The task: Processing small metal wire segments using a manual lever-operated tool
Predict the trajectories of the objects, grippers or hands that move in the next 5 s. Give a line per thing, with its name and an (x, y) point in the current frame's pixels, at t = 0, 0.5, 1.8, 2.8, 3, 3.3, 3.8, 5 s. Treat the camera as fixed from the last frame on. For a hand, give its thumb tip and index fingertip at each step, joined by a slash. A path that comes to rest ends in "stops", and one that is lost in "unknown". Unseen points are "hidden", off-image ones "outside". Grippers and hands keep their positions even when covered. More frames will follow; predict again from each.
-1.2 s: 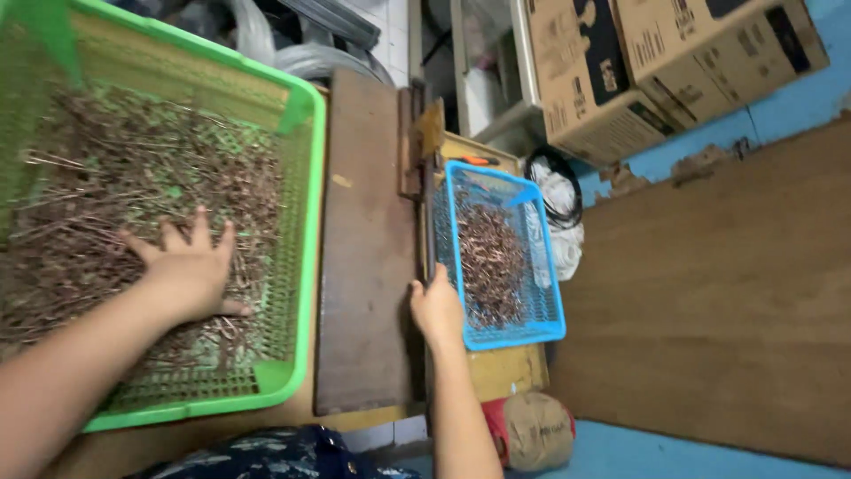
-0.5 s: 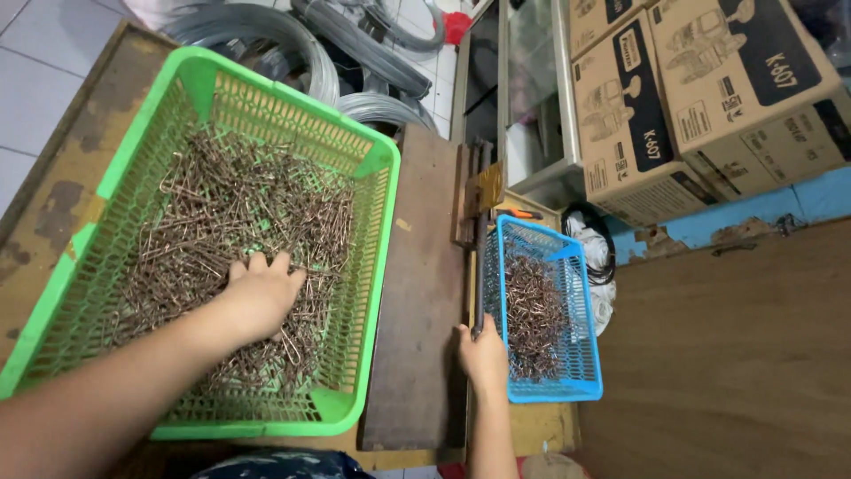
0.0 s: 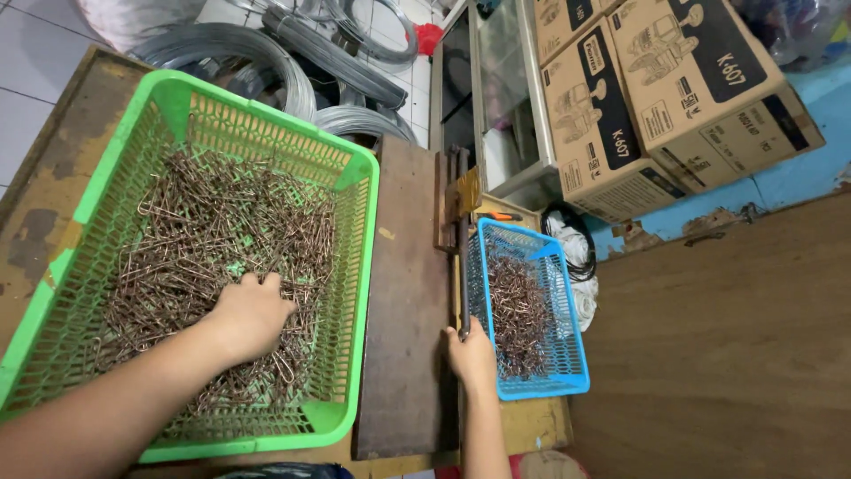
long steel lever handle: (464, 273) (462, 273) (511, 286) (509, 279) (508, 281) (504, 283) (490, 287) (473, 297)
small bunch of copper wire segments: hidden (300, 266) (410, 214) (406, 205) (414, 208) (431, 204) (439, 200) hidden
left hand: (273, 335)/(282, 315) (296, 256)/(305, 268) (407, 222)/(412, 215) (405, 214)/(407, 209) (413, 217)/(417, 211) (425, 218)/(434, 202) (438, 221)/(440, 191) (452, 222)/(453, 185)
right hand: (450, 330)/(459, 321) (451, 329)/(459, 322) (506, 326)/(517, 282) (503, 324)/(513, 280) (502, 324)/(512, 281) (497, 328)/(509, 284) (481, 336)/(494, 295) (465, 341)/(482, 306)

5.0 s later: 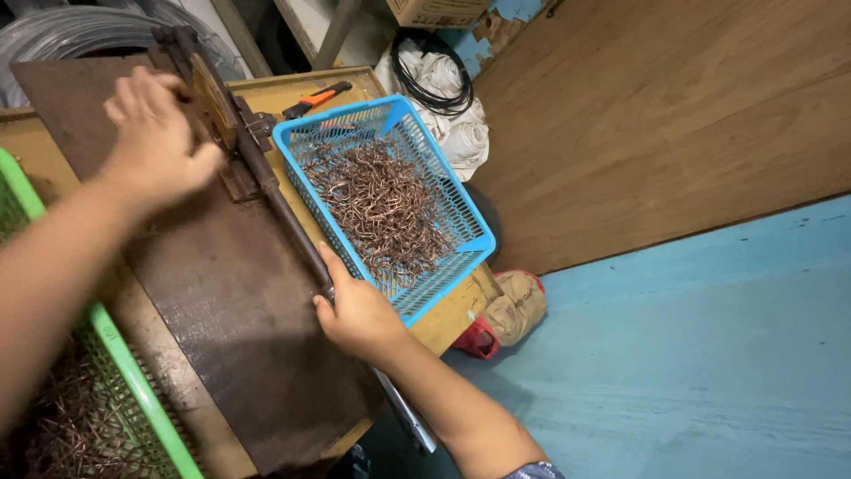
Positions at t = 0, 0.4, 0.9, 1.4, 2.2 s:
left hand: (221, 151)/(185, 92) (390, 241)/(373, 197) (395, 251)/(380, 200) (390, 246)/(382, 200) (382, 241)/(377, 201)
right hand: (318, 301)/(322, 243) (315, 301)/(330, 282) (314, 303)/(333, 283) (321, 303)/(333, 289) (319, 299)/(334, 294)

